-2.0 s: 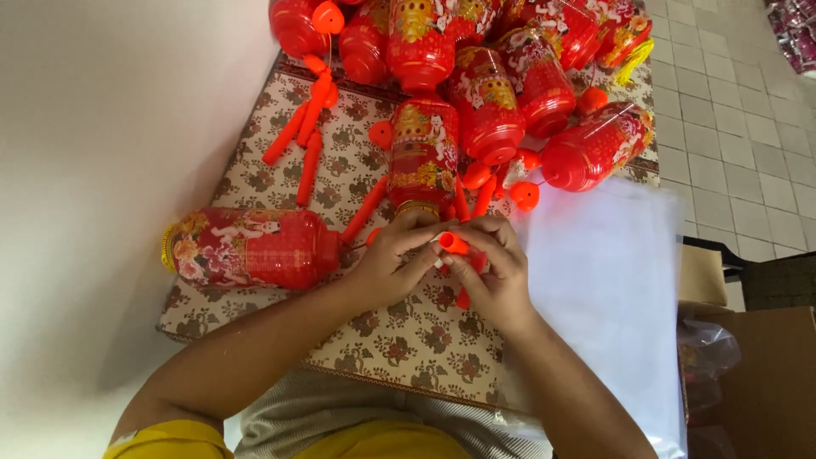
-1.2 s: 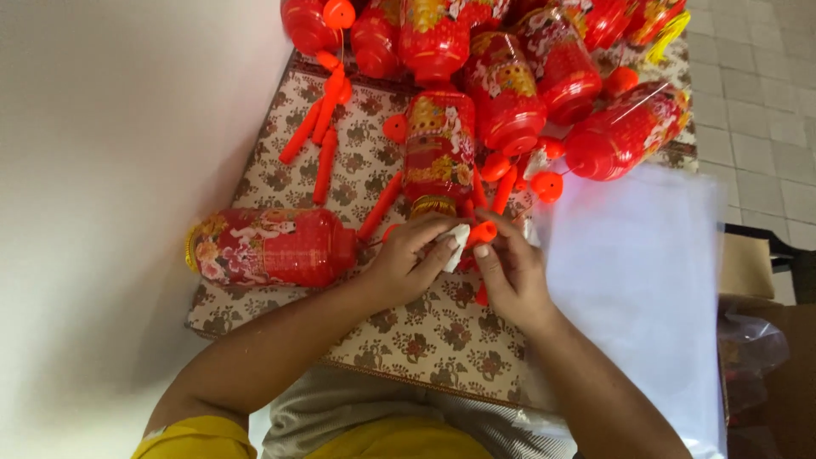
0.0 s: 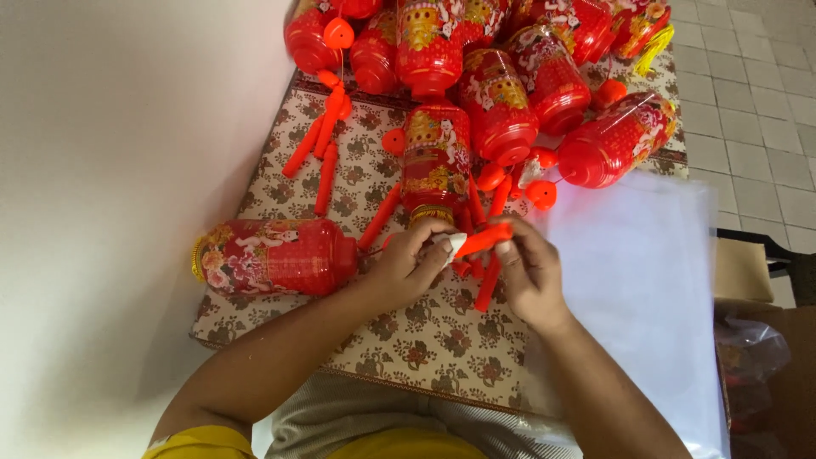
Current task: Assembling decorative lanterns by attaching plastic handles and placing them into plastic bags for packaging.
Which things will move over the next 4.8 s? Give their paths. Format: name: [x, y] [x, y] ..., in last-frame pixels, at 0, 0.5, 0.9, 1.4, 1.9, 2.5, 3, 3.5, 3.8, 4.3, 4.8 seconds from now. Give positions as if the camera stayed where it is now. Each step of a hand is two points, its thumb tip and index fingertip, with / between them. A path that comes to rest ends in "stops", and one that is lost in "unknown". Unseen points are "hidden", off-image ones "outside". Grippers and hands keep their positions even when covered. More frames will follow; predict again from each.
orange plastic handle tube: [482, 240] [459, 252] [460, 249] [453, 250] [458, 248] [456, 250] [457, 249] [455, 251] [461, 251] [472, 242] [469, 240]
crumpled white tissue: [454, 245] [456, 224] [450, 231] [439, 242] [442, 243] [440, 245] [437, 245] [441, 247] [439, 250] [462, 243] [440, 244]
left hand: [450, 246]/[460, 241] [445, 233]/[462, 242] [465, 253]/[470, 237] [458, 260]/[463, 229] [457, 256]/[468, 220] [464, 267]/[465, 239] [460, 258]/[459, 248] [464, 263]/[463, 243] [464, 259]/[459, 241] [452, 251]/[464, 236] [459, 264]/[459, 238]
right hand: [498, 238]/[483, 219] [475, 245]/[453, 234] [477, 245]/[461, 222] [475, 238]/[461, 224] [465, 241]/[459, 226] [468, 244]/[461, 228] [466, 243]/[463, 227] [467, 242]/[468, 228] [476, 237]/[473, 232] [484, 231]/[479, 222] [505, 226]/[497, 217]

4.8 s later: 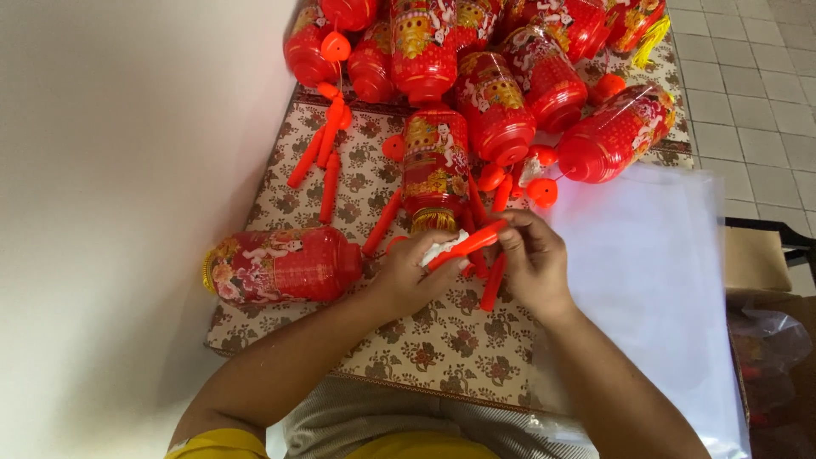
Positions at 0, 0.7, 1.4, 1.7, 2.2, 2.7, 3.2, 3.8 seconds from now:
orange plastic handle tube: [469, 244] [465, 253] [462, 245] [472, 232] [468, 246] [471, 249] [486, 244] [482, 248]
crumpled white tissue: [441, 249] [450, 254] [435, 248] [426, 243] [458, 244] [461, 258] stops
left hand: [460, 267]/[459, 241] [461, 265]/[470, 235] [462, 257]/[445, 257] [450, 245]/[446, 236] [449, 255]/[466, 218] [457, 261]/[471, 241] [454, 256]/[467, 267] [452, 255]/[460, 278]
right hand: [504, 227]/[496, 219] [476, 242]/[476, 230] [493, 236]/[488, 226] [502, 228]/[498, 217] [469, 243]/[472, 228] [474, 248]/[468, 236] [513, 231]/[503, 218] [512, 234]/[503, 221]

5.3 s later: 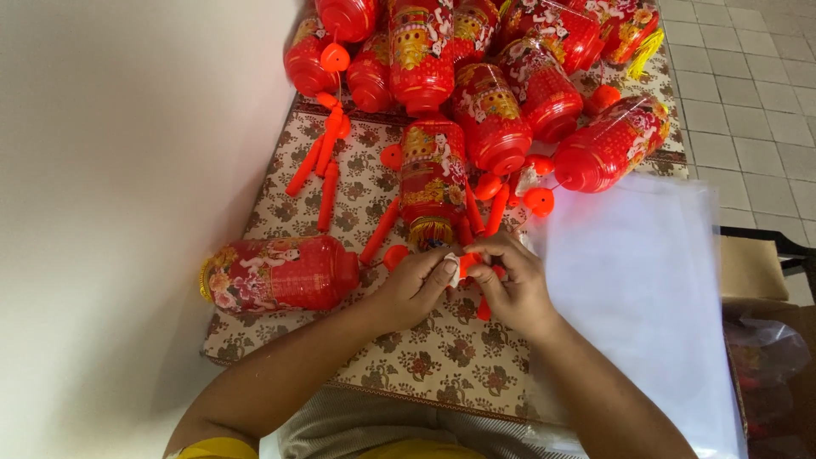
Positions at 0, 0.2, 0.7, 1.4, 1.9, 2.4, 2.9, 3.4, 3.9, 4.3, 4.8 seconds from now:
orange plastic handle tube: [467, 264] [480, 253] [462, 261] [461, 269] [485, 253] [471, 258] [468, 266] [485, 247] [490, 248] [478, 246] [479, 244]
left hand: [452, 261]/[466, 283] [453, 264]/[474, 271] [446, 257]/[469, 270] [446, 258]/[463, 280] [453, 262]/[463, 289] [453, 261]/[470, 281] [463, 272]/[473, 242] [461, 274]/[469, 254] [457, 265]/[470, 252] [451, 264]/[463, 258] [453, 260]/[459, 238]
right hand: [470, 263]/[467, 246] [498, 247]/[492, 232] [461, 264]/[460, 247] [456, 267]/[460, 264] [507, 237]/[501, 240] [479, 253]/[478, 255] [465, 253]/[469, 264] [512, 231]/[502, 243] [488, 245]/[493, 229] [477, 251]/[494, 217] [467, 254]/[470, 239]

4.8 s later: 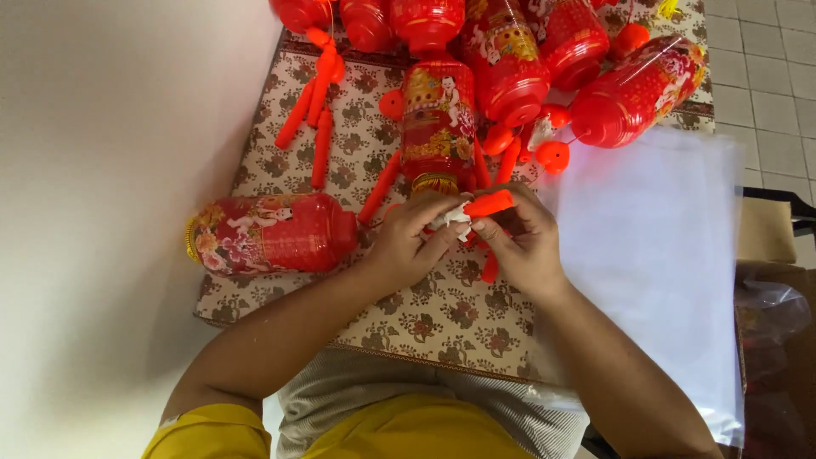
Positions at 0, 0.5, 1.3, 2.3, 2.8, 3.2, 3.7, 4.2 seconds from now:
orange plastic handle tube: [488, 204] [494, 203] [483, 220] [518, 205] [524, 200] [537, 212] [506, 242] [487, 254]
crumpled white tissue: [453, 219] [440, 210] [448, 223] [453, 247] [451, 273] stops
red decorated plastic lantern: [272, 232] [272, 232] [272, 232] [272, 232] [272, 232] [272, 232] [272, 232] [287, 242]
orange plastic handle top with socket: hidden hidden hidden [466, 239] [466, 239] [471, 243] [450, 217] [466, 247]
small silver battery: hidden hidden hidden hidden hidden hidden [454, 215] [463, 248]
left hand: [460, 222]/[467, 198] [444, 208]/[455, 194] [453, 217]/[464, 204] [465, 253]/[476, 238] [455, 233]/[478, 222] [477, 253]/[480, 236] [456, 227]/[462, 201] [473, 255]/[474, 228]
right hand: [475, 215]/[479, 199] [509, 204]/[475, 197] [492, 225]/[464, 239] [519, 208]/[490, 204] [518, 201]/[499, 194] [512, 213]/[503, 212] [476, 234]/[470, 229] [461, 242]/[456, 243]

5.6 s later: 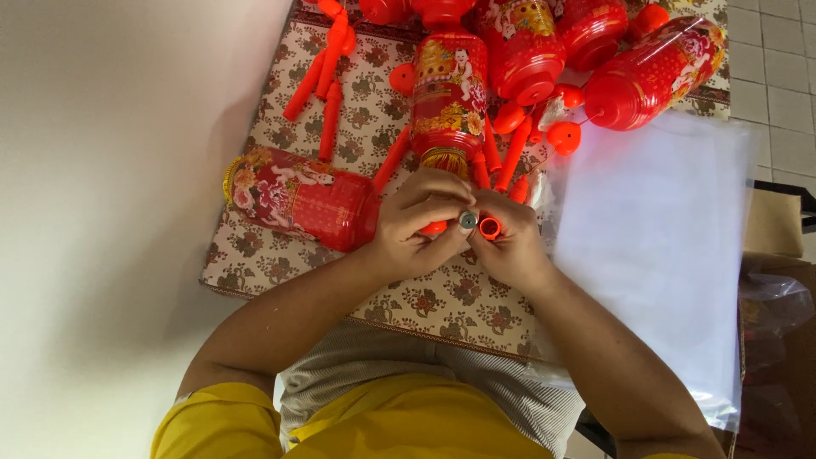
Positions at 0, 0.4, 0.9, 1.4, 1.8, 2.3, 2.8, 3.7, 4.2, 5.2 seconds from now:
small silver battery: [468, 221] [470, 226] [472, 227] [472, 230] [469, 229] [469, 235] [471, 237] [469, 237] [480, 226] [463, 196]
left hand: [470, 219]/[475, 213] [470, 224]/[473, 217] [476, 229]/[477, 217] [477, 231]/[477, 217] [478, 230]/[474, 218] [477, 231]/[475, 220] [477, 232]/[472, 225] [476, 232]/[471, 226] [488, 241]/[484, 200] [477, 216]/[475, 188]
right hand: [456, 214]/[455, 213] [461, 217]/[460, 217] [453, 218]/[456, 220] [453, 227]/[456, 220] [462, 234]/[462, 221] [458, 232]/[460, 219] [456, 234]/[460, 223] [456, 235]/[460, 222] [459, 229]/[459, 220] [462, 213]/[461, 215]

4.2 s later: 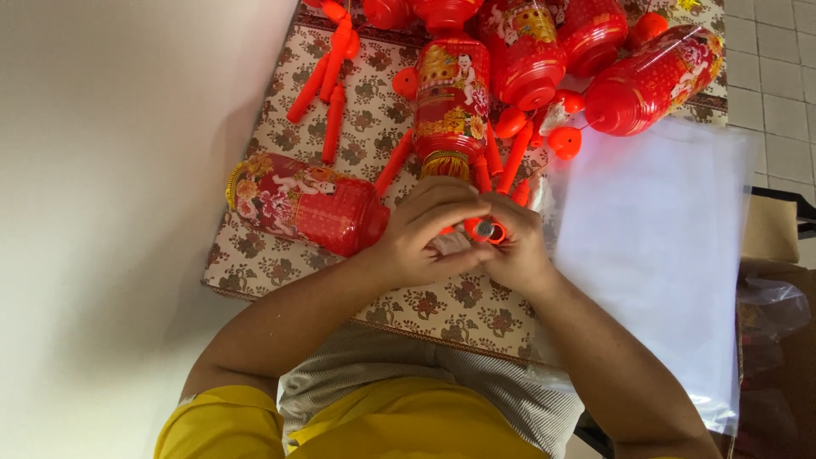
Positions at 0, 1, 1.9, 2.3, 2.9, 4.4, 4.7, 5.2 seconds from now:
orange plastic handle tube: [497, 233] [494, 235] [498, 232] [494, 233] [494, 235] [492, 227] [494, 222] [507, 193]
red decorated plastic lantern: [307, 203] [307, 201] [307, 200] [307, 200] [307, 200] [307, 200] [305, 196] [293, 184]
orange plastic handle top with socket: [476, 229] [469, 209] [471, 217] [472, 210] [471, 210] [471, 211] [473, 199] [459, 184]
small silver battery: [485, 229] [468, 200] [471, 212] [465, 212] [470, 205] [471, 210] hidden hidden
left hand: [492, 244]/[489, 203] [481, 219]/[479, 191] [483, 224]/[476, 197] [478, 220]/[468, 195] [478, 219]/[468, 200] [475, 218]/[469, 190] [472, 206]/[476, 182] [459, 189]/[464, 169]
right hand: [463, 232]/[463, 223] [465, 216]/[464, 218] [464, 216]/[464, 216] [462, 215]/[460, 218] [460, 220]/[462, 223] [465, 214]/[466, 222] [464, 208]/[468, 201] [500, 200]/[506, 183]

